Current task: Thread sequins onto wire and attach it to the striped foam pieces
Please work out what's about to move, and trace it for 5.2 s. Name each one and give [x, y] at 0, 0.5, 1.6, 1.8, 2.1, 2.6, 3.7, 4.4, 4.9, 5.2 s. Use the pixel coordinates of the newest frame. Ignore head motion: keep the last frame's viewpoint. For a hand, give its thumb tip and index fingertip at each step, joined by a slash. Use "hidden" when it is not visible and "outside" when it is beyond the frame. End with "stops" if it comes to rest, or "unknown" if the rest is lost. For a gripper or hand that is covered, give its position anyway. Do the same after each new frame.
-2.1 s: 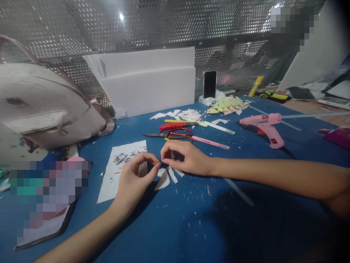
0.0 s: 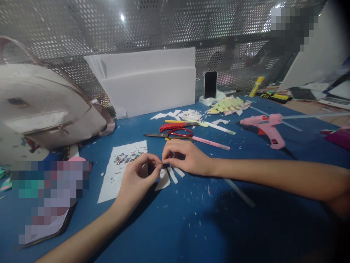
red and yellow handled scissors: [168, 135] [168, 135] [187, 116] [194, 137] [185, 156] [179, 159] [196, 148] [182, 127] [169, 134] [178, 147]
left hand: [161, 165]/[161, 165] [159, 162]/[159, 165] [156, 158]/[153, 162] [156, 158]/[153, 161] [158, 160]/[154, 161] [156, 160]/[156, 160] [158, 159]/[157, 160] [159, 160]/[158, 164] [161, 163]/[161, 166] [158, 162]/[158, 165]
right hand: [165, 162]/[166, 164] [165, 164]/[160, 159] [189, 126]/[199, 117] [194, 153]/[203, 134] [188, 169]/[202, 154] [184, 167]/[195, 154] [194, 162]/[216, 156] [172, 156]/[183, 146] [164, 168]/[174, 155] [178, 161]/[193, 153]

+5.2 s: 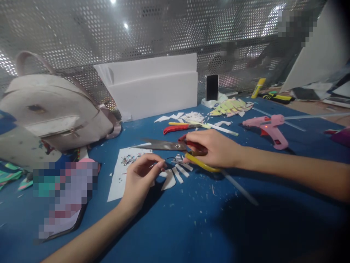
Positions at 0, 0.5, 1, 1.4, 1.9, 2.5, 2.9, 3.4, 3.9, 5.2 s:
red and yellow handled scissors: [183, 148] [195, 158] [190, 160] [190, 160] [193, 148] [241, 150] [244, 162] [235, 160] stops
striped foam ornament with wire loop: [177, 172] [176, 173] [176, 175] [176, 175] [175, 172] [176, 173] [178, 173] [188, 153] [175, 133] [187, 197]
left hand: [164, 162]/[164, 165] [162, 162]/[162, 162] [163, 163]/[164, 165] [162, 165]/[163, 163] [164, 161]/[164, 165] [162, 159]/[160, 164] [161, 145]/[161, 155] [181, 93]/[181, 105] [140, 44]/[146, 52] [180, 216]/[189, 216]
right hand: [183, 161]/[198, 153] [202, 164]/[210, 155] [198, 167]/[205, 157] [198, 168]/[206, 158] [194, 158]/[212, 156] [245, 156]/[256, 159] [252, 170]/[261, 169] [208, 123]/[190, 110] [175, 144]/[156, 132] [198, 185]/[199, 187]

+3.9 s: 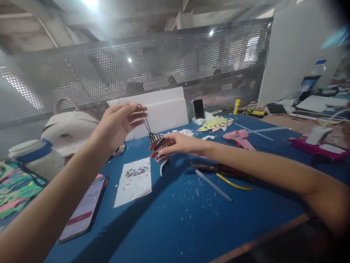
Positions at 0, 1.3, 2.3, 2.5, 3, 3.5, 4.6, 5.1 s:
striped foam ornament with wire loop: [160, 148] [174, 196] [182, 193] [183, 193] [183, 193] [183, 193] [177, 197] [177, 197]
left hand: [140, 106]/[142, 109] [167, 207]/[175, 208] [183, 211]/[185, 192] [184, 211]/[185, 193] [184, 209]/[185, 193] [185, 209]/[184, 195] [174, 209]/[180, 197] [174, 209]/[180, 195]
right hand: [160, 155]/[150, 148] [184, 188]/[185, 190] [184, 186]/[184, 189] [184, 190]/[183, 189] [184, 189]/[184, 190] [184, 185]/[185, 187] [179, 190]/[180, 192] [178, 191]/[181, 192]

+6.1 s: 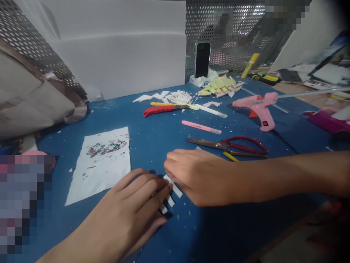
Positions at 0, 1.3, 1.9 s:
striped foam ornament with wire loop: [171, 192] [165, 192] [160, 202]
left hand: [165, 212]/[175, 191] [149, 188]/[158, 185] [148, 196]/[154, 206]
right hand: [178, 181]/[177, 182] [177, 174]/[175, 182] [161, 197]/[164, 196]

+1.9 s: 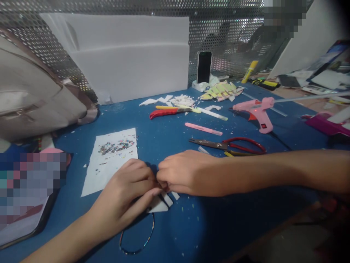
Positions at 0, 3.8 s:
striped foam ornament with wire loop: [165, 198] [235, 95]
stack of white foam sheets: [121, 31] [122, 8]
short white foam sheet: [131, 73] [137, 56]
left hand: [157, 186]/[162, 197] [110, 67]/[109, 52]

